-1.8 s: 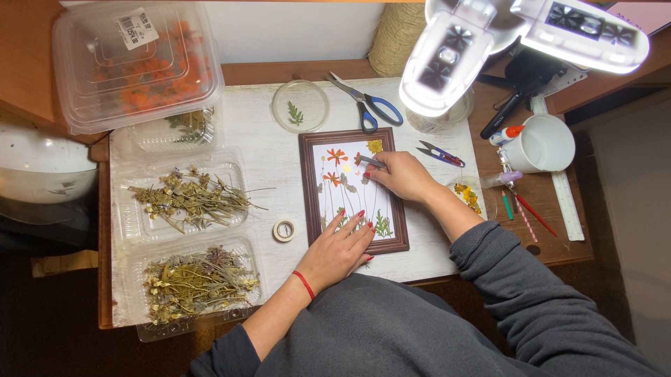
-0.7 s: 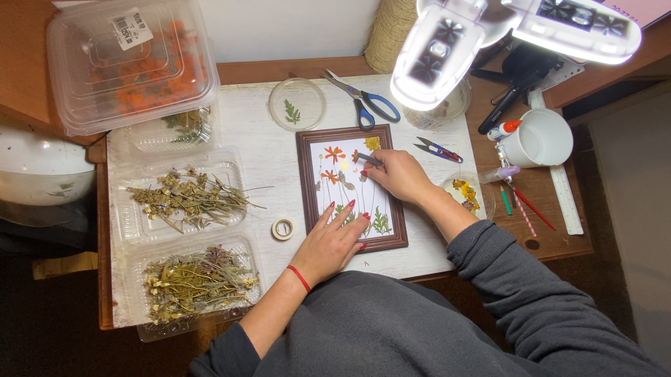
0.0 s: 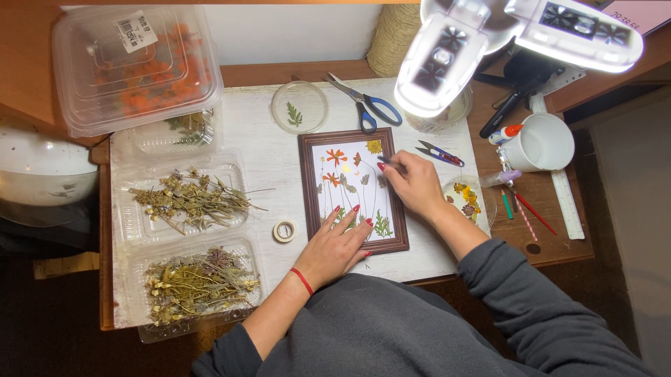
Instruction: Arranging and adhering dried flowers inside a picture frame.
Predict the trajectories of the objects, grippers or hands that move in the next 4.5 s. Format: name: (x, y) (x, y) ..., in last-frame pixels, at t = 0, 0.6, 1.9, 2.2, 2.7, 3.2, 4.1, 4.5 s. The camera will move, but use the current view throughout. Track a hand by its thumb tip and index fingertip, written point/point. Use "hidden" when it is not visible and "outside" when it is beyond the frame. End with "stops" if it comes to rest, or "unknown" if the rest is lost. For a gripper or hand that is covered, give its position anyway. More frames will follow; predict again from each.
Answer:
metal tweezers: (390, 162) (369, 201) (377, 192) (376, 195) (389, 213) (394, 249) (390, 229) (380, 223)
left hand: (366, 253)/(368, 224) (370, 253)/(369, 225) (369, 254)/(368, 225) (369, 255)/(368, 226) (368, 263)/(356, 214) (357, 264)/(356, 227) (355, 260)/(364, 244) (360, 262)/(366, 243)
right hand: (384, 171)/(388, 169) (369, 204)/(367, 180) (377, 196)/(376, 170) (376, 199)/(375, 175) (393, 215)/(383, 197) (394, 249)/(388, 227) (397, 233)/(387, 223) (385, 224)/(377, 217)

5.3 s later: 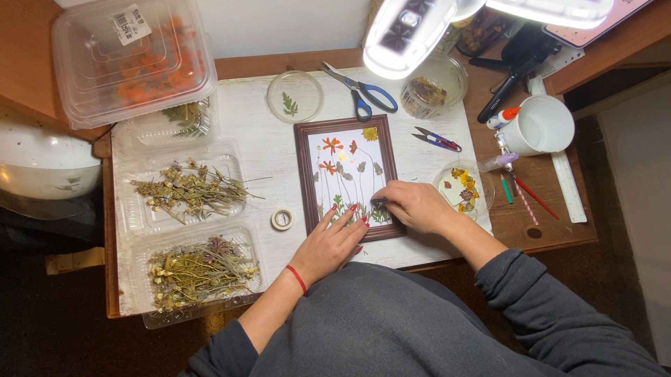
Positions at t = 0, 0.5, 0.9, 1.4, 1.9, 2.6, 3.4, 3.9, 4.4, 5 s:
metal tweezers: (380, 201) (374, 216) (376, 217) (378, 205) (377, 208) (397, 201) (374, 207) (374, 206) (375, 209) (376, 201)
right hand: (386, 205)/(377, 198) (382, 217)/(367, 210) (384, 215)/(371, 210) (387, 209)/(370, 200) (388, 212)/(370, 202) (398, 207)/(391, 198) (382, 210)/(376, 204) (383, 208)/(377, 202) (383, 211)/(371, 205) (386, 206)/(366, 193)

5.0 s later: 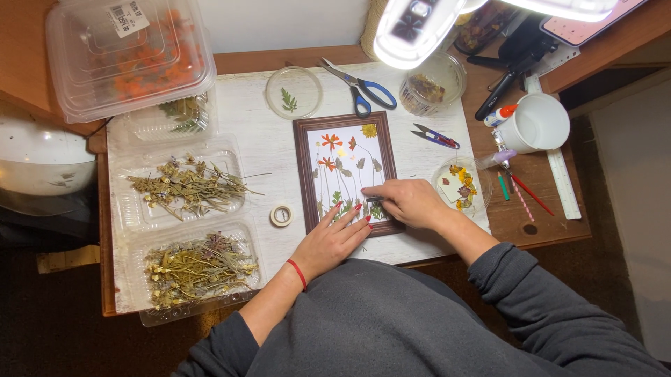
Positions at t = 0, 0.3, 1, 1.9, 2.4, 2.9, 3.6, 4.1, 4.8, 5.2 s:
metal tweezers: (375, 198) (392, 194) (377, 188) (400, 228) (384, 241) (382, 241) (373, 236) (375, 236) (400, 226) (388, 235)
small roll of white tape: (280, 216) (280, 216) (280, 216) (280, 216) (280, 216) (280, 216) (280, 216) (280, 216) (283, 214) (323, 233)
left hand: (356, 241)/(367, 227) (355, 241)/(367, 227) (355, 242)/(368, 227) (355, 239)/(366, 224) (355, 238)/(367, 223) (357, 240)/(370, 225) (359, 240)/(366, 228) (357, 242)/(366, 230) (291, 231)/(287, 219) (323, 253)/(320, 246)
right hand: (385, 203)/(365, 191) (394, 200)/(383, 190) (379, 204)/(379, 190) (399, 235)/(402, 231) (390, 245)/(393, 236) (389, 246)/(388, 233) (379, 242)/(373, 215) (381, 241)/(375, 215) (392, 229)/(393, 225) (376, 246)/(371, 236)

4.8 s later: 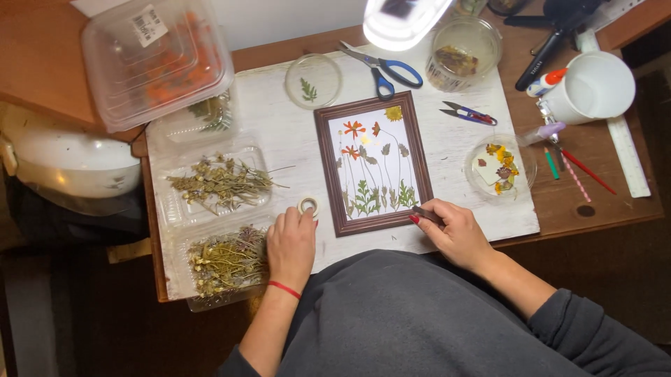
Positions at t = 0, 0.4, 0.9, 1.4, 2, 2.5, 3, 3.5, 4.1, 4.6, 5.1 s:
metal tweezers: (428, 216) (414, 226) (387, 245) (390, 262) (394, 264) (396, 247) (443, 116) (434, 122) (425, 129) stops
small roll of white tape: (308, 206) (346, 225) (357, 253) (367, 271) (370, 274) (374, 264) (375, 259) (379, 248) (366, 237) (354, 234) (359, 233)
purple and red thread snips: (470, 114) (470, 114) (470, 114) (470, 114) (470, 114) (470, 114) (470, 114) (470, 114) (459, 97) (456, 87) (383, 218)
left hand: (314, 223)/(310, 212) (345, 246)/(342, 239) (358, 279)/(350, 267) (371, 290)/(362, 264) (374, 290)/(369, 267) (369, 278)/(374, 254) (375, 272)/(378, 249) (380, 259)/(384, 234) (366, 251)/(367, 224) (353, 248)/(352, 223) (358, 249)/(356, 223)
right hand: (418, 220)/(420, 215) (399, 238)/(394, 228) (378, 259)/(365, 245) (380, 275)/(377, 266) (385, 274)/(384, 266) (388, 257)/(386, 251) (441, 123)/(438, 130) (434, 106)/(446, 96) (474, 100)/(471, 101) (469, 95)/(467, 95) (389, 218)/(390, 210)

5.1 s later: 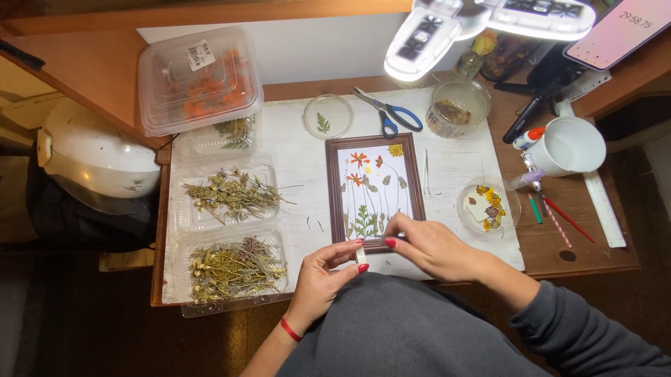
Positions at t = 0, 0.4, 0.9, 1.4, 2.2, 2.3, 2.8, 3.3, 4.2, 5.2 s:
small roll of white tape: (361, 256) (359, 259) (360, 262) (358, 262) (359, 262) (359, 262) (305, 232) (306, 229) (306, 223) (306, 223)
purple and red thread snips: (386, 240) (373, 247) (371, 250) (369, 251) (368, 250) (368, 250) (434, 168) (439, 143) (440, 153) (440, 153)
left hand: (360, 268)/(361, 243) (360, 271)/(361, 247) (361, 273)/(362, 249) (360, 272)/(362, 250) (358, 272)/(362, 249) (360, 271)/(363, 250) (317, 239)/(310, 213) (309, 216)/(312, 203) (344, 236)/(358, 221) (346, 256)/(367, 233)
right hand: (392, 240)/(392, 233) (377, 253)/(383, 245) (373, 256)/(378, 246) (369, 258)/(376, 248) (368, 256)/(378, 247) (368, 255)/(378, 246) (432, 176)/(438, 166) (451, 152)/(452, 142) (380, 231)/(384, 216) (375, 240)/(387, 228)

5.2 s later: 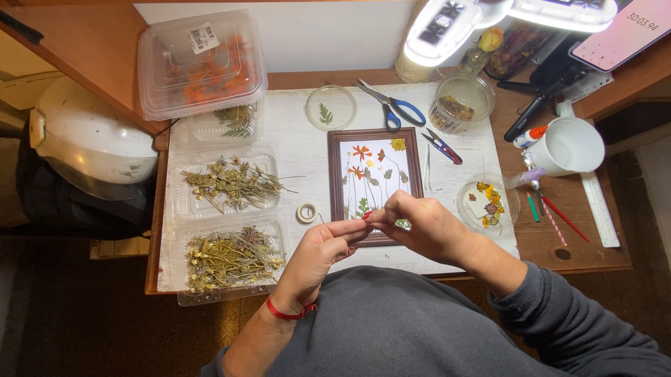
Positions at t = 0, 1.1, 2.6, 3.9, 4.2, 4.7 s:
tiny piece of tape: (365, 218) (371, 198) (363, 190) (368, 200) stops
left hand: (349, 243)/(370, 222) (346, 241)/(370, 201) (353, 248)/(364, 202) stops
right hand: (378, 227)/(391, 216) (391, 204)/(397, 196) (421, 180)/(432, 177) (435, 164)/(447, 166) (443, 164)/(449, 163) (429, 166)/(438, 169)

